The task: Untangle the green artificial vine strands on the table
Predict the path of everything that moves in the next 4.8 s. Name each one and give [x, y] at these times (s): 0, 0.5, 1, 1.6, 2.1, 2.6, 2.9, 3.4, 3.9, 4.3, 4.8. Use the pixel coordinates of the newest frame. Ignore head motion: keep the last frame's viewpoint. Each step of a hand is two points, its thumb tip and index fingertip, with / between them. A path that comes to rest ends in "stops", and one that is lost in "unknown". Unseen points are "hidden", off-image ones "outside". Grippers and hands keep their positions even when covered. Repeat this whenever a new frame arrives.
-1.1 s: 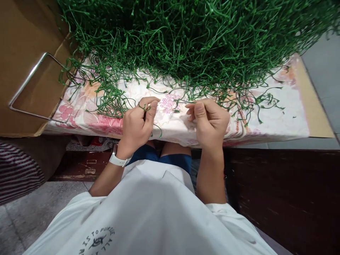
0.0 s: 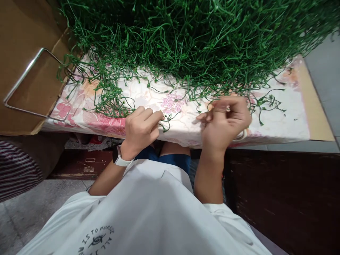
short green artificial vine strand: [165, 120] [162, 110] [154, 112] [146, 105] [148, 106] [141, 98] [143, 96] [138, 103] [179, 113] [175, 114] [183, 111]
left hand: [153, 119]/[160, 124] [169, 109]/[163, 101] [163, 106]/[159, 104] [141, 93]/[151, 94] [149, 104]/[154, 89] [155, 108]/[138, 79] [156, 108]/[136, 78] [138, 96]/[132, 78] [170, 120]/[171, 95] [163, 115]/[154, 99] [163, 116]/[161, 112]
right hand: [221, 95]/[212, 108] [190, 107]/[193, 93] [207, 96]/[198, 94] [200, 99]/[197, 89] [161, 118]/[160, 116] [190, 106]/[190, 110] [198, 103]/[195, 108] [195, 103]/[191, 99] [183, 109]/[181, 114] [192, 107]/[190, 111] [202, 104]/[199, 107]

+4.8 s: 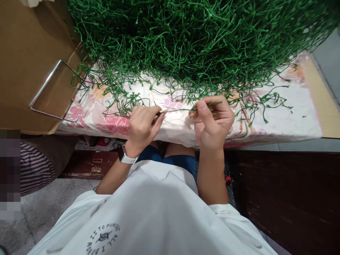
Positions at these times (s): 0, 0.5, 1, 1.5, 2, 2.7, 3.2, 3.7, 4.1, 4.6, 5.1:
branching green artificial vine sprig: [125, 103] [159, 107] [146, 105] [161, 121] [163, 125] [157, 124] [160, 124] [159, 128] [149, 125] [160, 124] [163, 129]
left hand: [165, 115]/[163, 111] [130, 70]/[140, 81] [102, 78]/[106, 84] [170, 82]/[157, 92] [169, 112]/[159, 90] [159, 106]/[150, 94] [168, 113]/[157, 99] [168, 118]/[164, 107] [159, 113]/[154, 102] [165, 111]/[160, 101] [168, 120]/[173, 112]
right hand: [200, 102]/[198, 106] [170, 122]/[178, 97] [187, 109]/[186, 115] [174, 118]/[173, 113] [175, 113]/[176, 119] [198, 96]/[210, 81] [167, 117]/[167, 119] [179, 110]/[181, 121] [203, 94]/[202, 99] [164, 120]/[166, 122] [177, 123]/[175, 131]

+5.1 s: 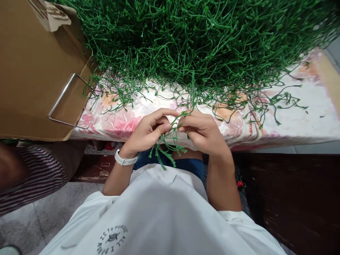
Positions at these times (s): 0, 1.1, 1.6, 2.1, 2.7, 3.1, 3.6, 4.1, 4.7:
branching green artificial vine sprig: [170, 133] [154, 125] [160, 116] [180, 117] [182, 121] [180, 119] [163, 110] [163, 111] [153, 114]
left hand: [175, 126]/[180, 117] [162, 116]/[164, 107] [161, 101]/[156, 110] [192, 113]/[185, 111] [174, 122]/[177, 128] [175, 119]/[174, 127] [167, 96]/[162, 112] [171, 101]/[171, 112] [153, 86]/[165, 94]
right hand: [183, 128]/[182, 135] [214, 101]/[209, 111] [202, 105]/[201, 106] [188, 116]/[187, 118] [196, 118]/[189, 124] [196, 116]/[192, 121] [207, 103]/[204, 106] [186, 113]/[184, 103] [190, 106]/[185, 104]

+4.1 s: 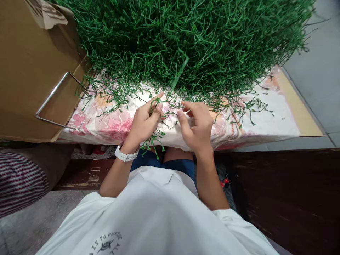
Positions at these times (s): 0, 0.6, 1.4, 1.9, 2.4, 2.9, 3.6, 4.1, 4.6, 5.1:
branching green artificial vine sprig: [158, 112] [149, 114] [151, 110] [165, 120] [166, 122] [158, 118] [152, 113] [154, 114] [156, 114] [165, 117]
left hand: [166, 102]/[165, 113] [149, 88]/[160, 96] [154, 109]/[160, 99] [165, 106]/[163, 114] [165, 109]/[162, 116] [162, 105]/[155, 115] [154, 95]/[148, 105] [157, 104]/[149, 111] [160, 105]/[149, 111] [170, 108]/[156, 115]
right hand: [178, 114]/[177, 105] [182, 107]/[178, 105] [170, 114]/[167, 117] [173, 115]/[168, 120] [166, 125]/[167, 131] [173, 119]/[176, 129] [188, 104]/[188, 95] [164, 122]/[160, 122] [181, 112]/[176, 121] [201, 106]/[190, 114]

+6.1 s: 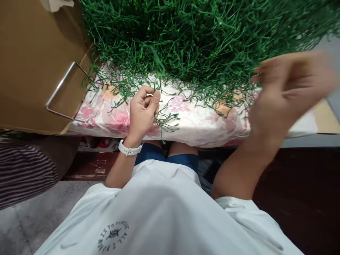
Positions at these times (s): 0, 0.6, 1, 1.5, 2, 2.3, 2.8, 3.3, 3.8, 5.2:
branching green artificial vine sprig: [160, 108] [161, 108] [165, 107] [172, 96] [172, 95] [180, 104] [164, 99] [177, 100] [178, 101] [170, 97]
left hand: [167, 90]/[157, 100] [163, 91]/[153, 99] [168, 91]/[161, 98] [184, 101]/[177, 88] [185, 97]/[178, 87] [184, 93]/[182, 93] [160, 83]/[166, 82] [181, 91]/[175, 86] [185, 94]/[179, 90] [172, 88]/[168, 84]

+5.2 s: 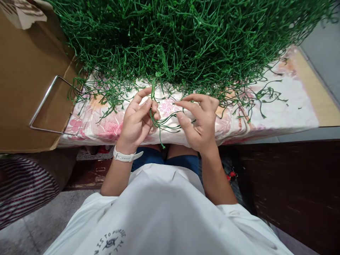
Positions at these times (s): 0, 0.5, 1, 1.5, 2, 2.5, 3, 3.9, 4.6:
branching green artificial vine sprig: [154, 105] [154, 106] [157, 113] [159, 113] [145, 110] [144, 109] [144, 108] [151, 103] [149, 114]
left hand: [154, 96]/[151, 92] [153, 100]/[150, 89] [156, 104]/[156, 94] [156, 103]/[152, 93] [138, 99]/[138, 91] [138, 97]/[138, 92] [138, 99]/[138, 92] [152, 97]/[150, 93] [142, 102]/[141, 93]
right hand: [178, 114]/[174, 105] [169, 120]/[169, 121] [176, 119]/[174, 127] [187, 114]/[183, 122] [195, 104]/[198, 98] [187, 118]/[182, 111] [173, 120]/[172, 114] [172, 119]/[168, 116] [174, 123]/[173, 130]

